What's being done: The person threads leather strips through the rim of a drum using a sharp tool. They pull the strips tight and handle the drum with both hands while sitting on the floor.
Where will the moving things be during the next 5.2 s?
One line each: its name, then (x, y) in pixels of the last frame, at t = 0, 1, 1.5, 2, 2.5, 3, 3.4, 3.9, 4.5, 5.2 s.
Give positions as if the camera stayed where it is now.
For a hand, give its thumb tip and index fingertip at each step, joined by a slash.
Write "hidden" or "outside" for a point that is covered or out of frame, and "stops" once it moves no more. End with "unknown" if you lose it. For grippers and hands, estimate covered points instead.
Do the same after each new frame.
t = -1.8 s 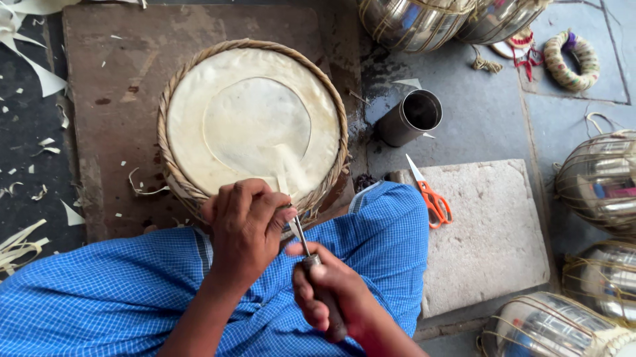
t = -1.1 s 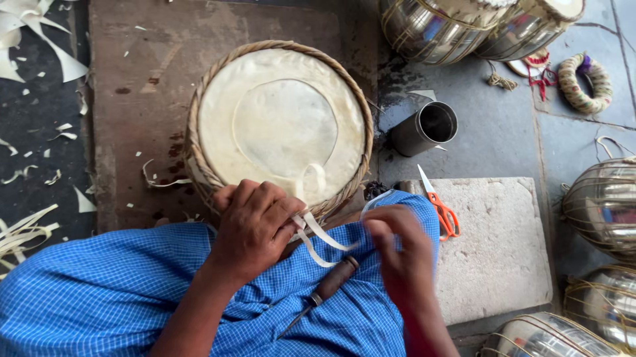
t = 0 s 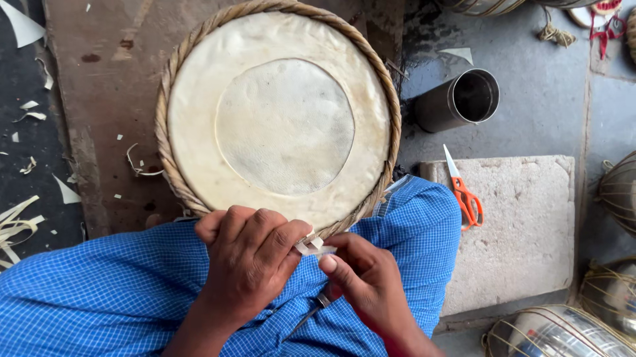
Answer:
steel tabla drum with hide head and braided rim: (278, 119) (278, 123) (281, 121) (276, 124) (267, 130) (257, 101) (250, 92) (257, 92) (249, 88) (269, 126)
awl with dark wooden handle: (326, 297) (326, 297) (326, 297) (326, 297) (326, 297) (363, 225) (346, 159) (359, 147) (316, 135) (323, 195)
pale leather strip: (316, 246) (332, 267) (320, 250) (320, 250) (286, 89) outside outside outside outside (290, 82)
left hand: (301, 249)/(307, 227) (305, 246)/(300, 231) (300, 242)/(302, 231) (297, 230)/(294, 227) (309, 165)/(274, 165) (270, 61)/(247, 53) (288, 75)/(264, 45) (322, 98)/(271, 51) (309, 69)/(254, 45) (310, 137)/(301, 133)
right hand: (321, 257)/(319, 252) (351, 255)/(352, 272) (329, 265)/(337, 259) (326, 269)/(319, 279) (474, 217)/(467, 184) (359, 254)/(359, 218) (350, 177)/(359, 126) (361, 169)/(368, 122) (318, 154)/(329, 109) (312, 221)/(331, 174)

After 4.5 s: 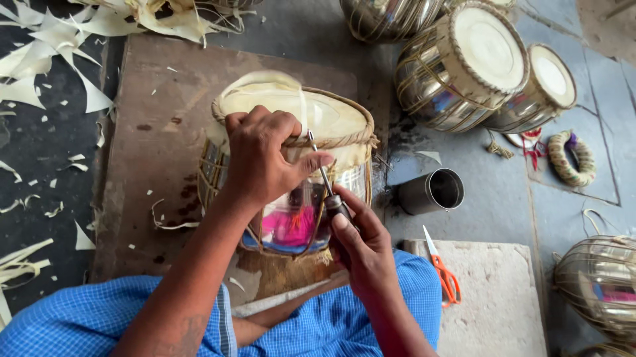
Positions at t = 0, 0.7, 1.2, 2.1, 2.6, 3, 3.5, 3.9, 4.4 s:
steel tabla drum with hide head and braided rim: (288, 167) (305, 196) (328, 212) (339, 228) (333, 224) stops
awl with dark wooden handle: (335, 206) (335, 258) (350, 331) (368, 347) stops
pale leather strip: (278, 77) (326, 166) (335, 263) (346, 297) (322, 328) (324, 331) (325, 298) (329, 300) (323, 310)
left hand: (335, 159)/(296, 139) (335, 207)/(327, 203) (348, 271)/(358, 267) (366, 336)/(372, 301) (367, 338)/(375, 319) (358, 324)/(359, 318) (349, 318)/(343, 320) (353, 318)/(347, 318) (361, 321)/(357, 309)
right hand: (332, 222)/(342, 188) (318, 283)/(340, 241) (356, 270)/(337, 271) (372, 323)/(378, 318) (372, 329)/(383, 310) (372, 329)/(371, 303) (367, 321)/(366, 304) (366, 322)/(366, 303) (362, 309)/(371, 301)

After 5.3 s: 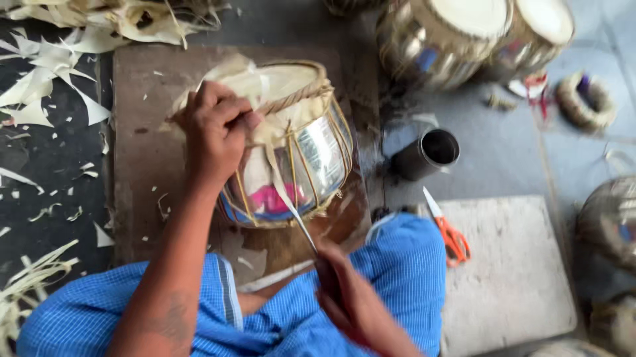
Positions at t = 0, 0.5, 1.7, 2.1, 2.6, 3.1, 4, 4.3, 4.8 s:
steel tabla drum with hide head and braided rim: (270, 144) (281, 163) (270, 140) (262, 138) (263, 156) (276, 157) (266, 153) (271, 154) (273, 152)
awl with dark wooden handle: (322, 266) (326, 304) hidden hidden (373, 215) (376, 225) (344, 195) (349, 201) (333, 196)
pale leather strip: (268, 154) (312, 195) (255, 108) (254, 113) (265, 136) (289, 120) (278, 98) (284, 98) (280, 87)
left hand: (270, 114)/(258, 104) (304, 187)/(310, 174) (241, 102)/(235, 102) (226, 95)/(220, 85) (264, 122)/(255, 121) (291, 135)/(284, 127) (316, 149)/(273, 123) (324, 155)/(280, 130) (320, 148)/(284, 131)
right hand: (320, 293)/(325, 254) (337, 257)/(344, 246) (333, 224)/(324, 205) (321, 202)/(313, 189) (393, 218)/(394, 196) (381, 247)/(380, 211) (344, 210)/(349, 176) (352, 219)/(356, 185) (336, 209)/(338, 180)

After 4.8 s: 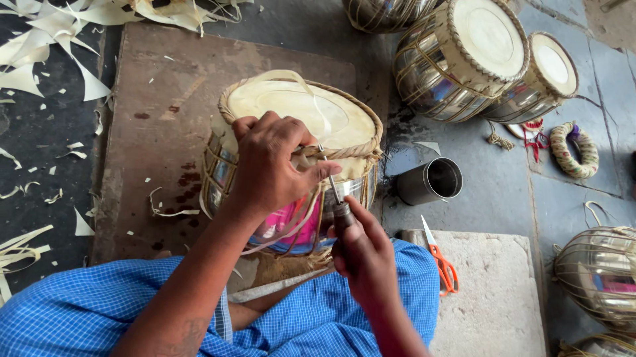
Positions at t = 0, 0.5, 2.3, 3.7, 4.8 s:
steel tabla drum with hide head and braided rim: (293, 167) (303, 187) (316, 217) (312, 208) (316, 195)
awl with dark wooden handle: (342, 216) (337, 256) (338, 322) (338, 322) (337, 309)
pale leather strip: (312, 101) (329, 167) (302, 276) (284, 297) (296, 271)
left hand: (342, 170)/(308, 146) (333, 206)/(325, 200) (326, 297)/(314, 297) (318, 305)/(311, 299) (332, 278)/(328, 264)
right hand: (345, 231)/(349, 201) (320, 272)/(342, 239) outside (349, 322)/(347, 305) (315, 326)/(334, 291)

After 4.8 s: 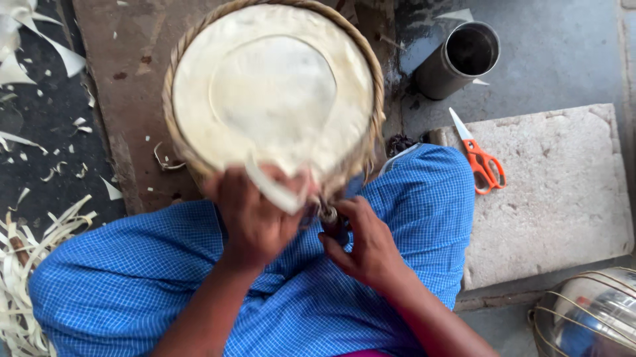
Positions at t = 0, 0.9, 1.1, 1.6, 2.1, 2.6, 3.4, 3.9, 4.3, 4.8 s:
steel tabla drum with hide head and braided rim: (274, 101) (260, 97) (283, 116) (283, 109) stops
awl with dark wooden handle: (333, 220) (334, 248) stops
pale leather strip: (273, 188) (321, 182) (343, 196) (332, 205) (331, 218) (328, 211) (327, 231) (332, 238) (335, 242) (325, 247)
left hand: (317, 190)/(308, 175) (303, 180)/(321, 153) (326, 211)/(351, 191) (321, 206)/(343, 202) (318, 201)/(327, 198) (342, 221)/(325, 202) (334, 206)/(328, 201) (320, 214)/(325, 198) (321, 218)/(327, 202) (317, 222)/(325, 205)
right hand: (324, 241)/(336, 204) (359, 258)/(354, 251) (365, 213)/(371, 208) (346, 221)/(343, 207) (338, 212)/(346, 208) (340, 215)/(346, 207) (339, 213)/(339, 203) (332, 219)/(345, 205) (329, 221)/(341, 217) (338, 215)/(350, 214)

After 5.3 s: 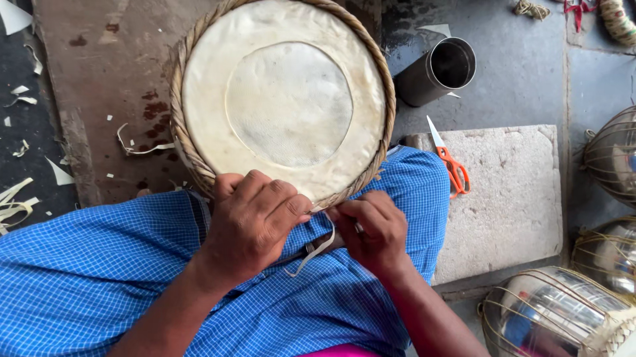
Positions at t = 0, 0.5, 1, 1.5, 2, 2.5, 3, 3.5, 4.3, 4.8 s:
steel tabla drum with hide head and braided rim: (283, 103) (283, 99) (276, 94) (259, 87) (264, 91) (265, 94) (266, 93) (265, 88) stops
awl with dark wooden handle: (318, 245) (318, 245) (317, 247) (537, 137) (492, 58) (483, 117) (335, 140) (297, 158) (299, 104) (299, 104)
pale leather strip: (324, 238) (315, 246) (304, 232) (304, 232) (304, 232) (304, 232) (304, 232) (304, 232) (282, 207) (275, 229)
left hand: (309, 216)/(306, 205) (298, 211)/(296, 202) (276, 207)/(266, 202) (281, 205)/(271, 194) (278, 216)/(266, 199) (283, 168)/(276, 148) (284, 168)/(279, 146) (259, 156)/(258, 142) (284, 210)/(278, 210) (246, 218)/(280, 214)
right hand: (327, 211)/(338, 213) (310, 213)/(324, 212) (338, 248)/(333, 229) (524, 140)/(546, 131) (478, 60)/(509, 26) (535, 70)/(537, 39) (421, 25)/(373, 41) (252, 46)/(234, 46) (272, 246)/(270, 238) (330, 231)/(328, 228)

